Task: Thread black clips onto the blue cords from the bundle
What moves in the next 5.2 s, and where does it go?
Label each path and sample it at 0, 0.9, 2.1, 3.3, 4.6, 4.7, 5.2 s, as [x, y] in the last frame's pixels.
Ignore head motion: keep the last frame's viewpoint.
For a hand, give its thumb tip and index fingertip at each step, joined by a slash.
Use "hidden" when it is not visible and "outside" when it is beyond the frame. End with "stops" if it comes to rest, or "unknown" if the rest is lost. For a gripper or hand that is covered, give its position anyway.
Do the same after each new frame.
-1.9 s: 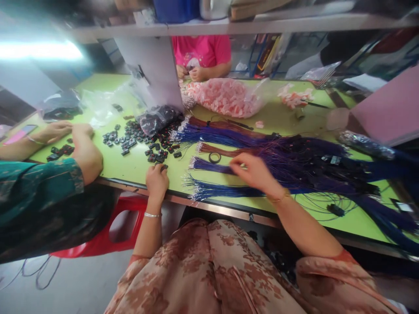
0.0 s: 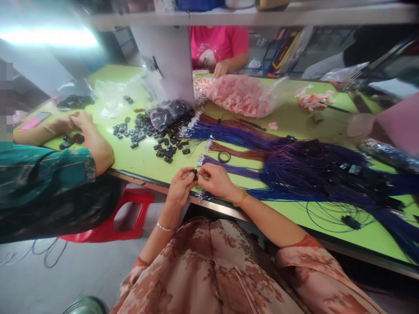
small black clip: [194, 174] [196, 175] [204, 175] [208, 176] [211, 170] [213, 170] [216, 172]
left hand: [194, 174]/[191, 170] [196, 173]/[194, 171] [203, 173]/[201, 169] [210, 173]/[205, 171] [211, 168]/[208, 166] [212, 168]/[209, 166] [215, 169]/[211, 166]
right hand: [200, 176]/[202, 179] [227, 165]/[228, 166] [211, 175]/[214, 179] [213, 175]/[213, 179] [220, 164]/[220, 166] [221, 167]/[222, 169] [222, 170]/[223, 171]

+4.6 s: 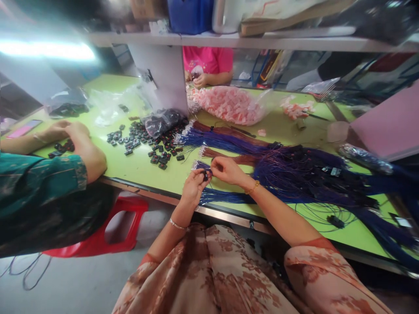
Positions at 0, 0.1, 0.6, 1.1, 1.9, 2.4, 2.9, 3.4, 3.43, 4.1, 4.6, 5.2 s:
small black clip: [205, 175] [207, 175] [210, 177] [211, 177] [313, 144] hidden hidden hidden hidden hidden hidden hidden
small black clip: hidden hidden hidden hidden hidden hidden [164, 170] [182, 175] [183, 176] [190, 180] [192, 183] [194, 182]
left hand: [205, 174]/[202, 172] [206, 174]/[203, 171] [208, 175]/[205, 172] [213, 175]/[208, 174] [207, 175]/[206, 173] [165, 168]/[161, 163] [167, 173]/[167, 164] [182, 176]/[180, 167] [183, 177]/[182, 168] [190, 180]/[190, 174] [193, 183]/[191, 178] [195, 182]/[193, 177]
right hand: [213, 169]/[214, 171] [214, 173]/[215, 174] [215, 176]/[216, 176] [216, 177]/[215, 178] [305, 152]/[311, 146] [257, 163]/[255, 163] [212, 184]/[213, 188] [195, 183]/[195, 186] [195, 183]/[195, 186] [198, 184]/[198, 185] [197, 185]/[197, 187] [209, 174]/[210, 177]

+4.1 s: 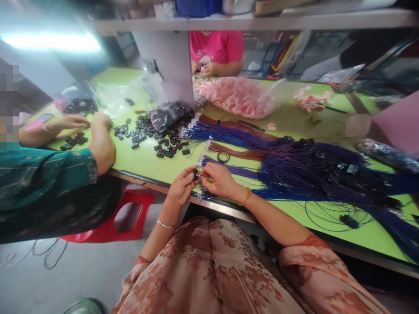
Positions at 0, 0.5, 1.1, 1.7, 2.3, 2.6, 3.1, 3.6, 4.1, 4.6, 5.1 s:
small black clip: [196, 174] [197, 177] [199, 176] [199, 175] [201, 174] [201, 174] [203, 176] [211, 175] stops
left hand: [195, 174]/[196, 168] [198, 177]/[196, 172] [201, 176]/[199, 171] [200, 174]/[199, 170] [201, 174]/[199, 168] [201, 174]/[199, 169] [206, 177]/[201, 171] [212, 173]/[207, 170] [212, 171]/[209, 168] stops
right hand: [203, 178]/[203, 179] [202, 179]/[202, 181] [215, 169]/[216, 171] [223, 163]/[223, 164] [208, 176]/[209, 177] [209, 178]/[210, 179] [208, 178]/[210, 180] [216, 171]/[215, 173] [235, 151]/[234, 153] [216, 149]/[215, 152] [217, 169]/[217, 170]

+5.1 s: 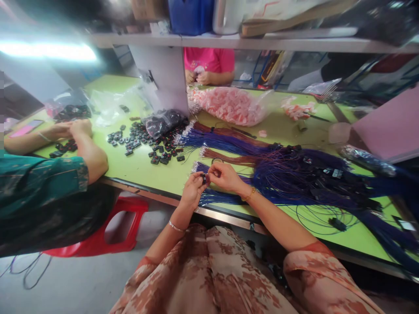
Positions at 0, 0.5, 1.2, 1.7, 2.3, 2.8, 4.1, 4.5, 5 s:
small black clip: hidden hidden hidden hidden [181, 157] [174, 164] [185, 180] [188, 181] [190, 183]
left hand: [203, 177]/[202, 174] [203, 177]/[201, 174] [208, 180]/[203, 175] [208, 179]/[203, 175] [180, 160]/[183, 158] [177, 166]/[177, 162] [185, 184]/[183, 174] [189, 186]/[187, 175] [192, 187]/[189, 177]
right hand: [211, 176]/[211, 177] [210, 177]/[212, 179] [211, 177]/[211, 180] [210, 182]/[210, 180] [301, 160]/[307, 164] [217, 190]/[217, 191] [195, 183]/[195, 185] [197, 184]/[199, 186] [197, 186]/[199, 187]

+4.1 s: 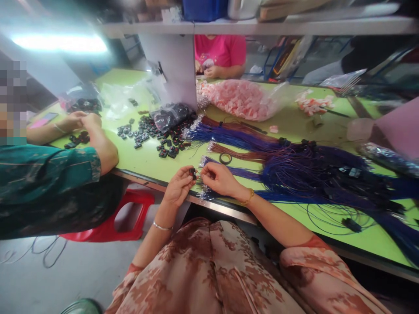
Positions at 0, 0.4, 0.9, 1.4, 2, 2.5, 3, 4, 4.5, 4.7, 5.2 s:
small black clip: [193, 173] [196, 174] [199, 176] [204, 181] [199, 174] [203, 174] [206, 175] [214, 175] [212, 172] stops
thin blue cord: [249, 189] [250, 190] [251, 191] [254, 193] [239, 189] [239, 189] hidden hidden [247, 188] [247, 189] hidden
left hand: [193, 177]/[192, 167] [197, 179]/[195, 169] [200, 180]/[197, 170] [206, 184]/[203, 175] [199, 173]/[198, 170] [203, 173]/[202, 169] [206, 175]/[205, 169] [214, 172]/[210, 171] [213, 171]/[211, 168] [213, 171]/[210, 169] [212, 168]/[210, 165]
right hand: [204, 177]/[204, 178] [206, 177]/[207, 179] [205, 179]/[207, 181] [211, 183]/[211, 185] [231, 165]/[230, 166] [211, 166]/[211, 169] [214, 178]/[213, 178] [218, 175]/[217, 177] [237, 152]/[236, 153] [231, 149]/[231, 150] [220, 166]/[221, 169]

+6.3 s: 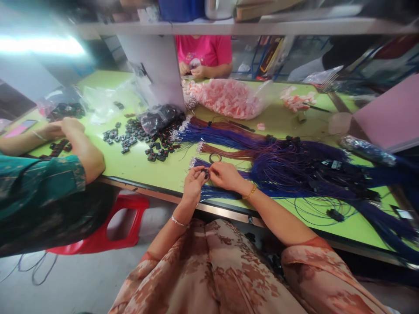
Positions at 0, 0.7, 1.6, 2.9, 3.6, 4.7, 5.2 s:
small black clip: [206, 174] [306, 128] hidden hidden hidden hidden hidden
small black clip: hidden [165, 155] [169, 168] [186, 176] [191, 179] [191, 176] [194, 176]
left hand: [208, 172]/[203, 168] [170, 162]/[170, 154] [171, 169]/[168, 164] [186, 179]/[187, 169] [194, 182]/[192, 173] [192, 175]/[191, 171] [193, 175]/[192, 170]
right hand: [210, 173]/[212, 175] [296, 141]/[301, 136] [215, 184]/[215, 187] [194, 179]/[197, 182] [196, 183]/[197, 186] [201, 164]/[202, 167] [201, 177]/[203, 178]

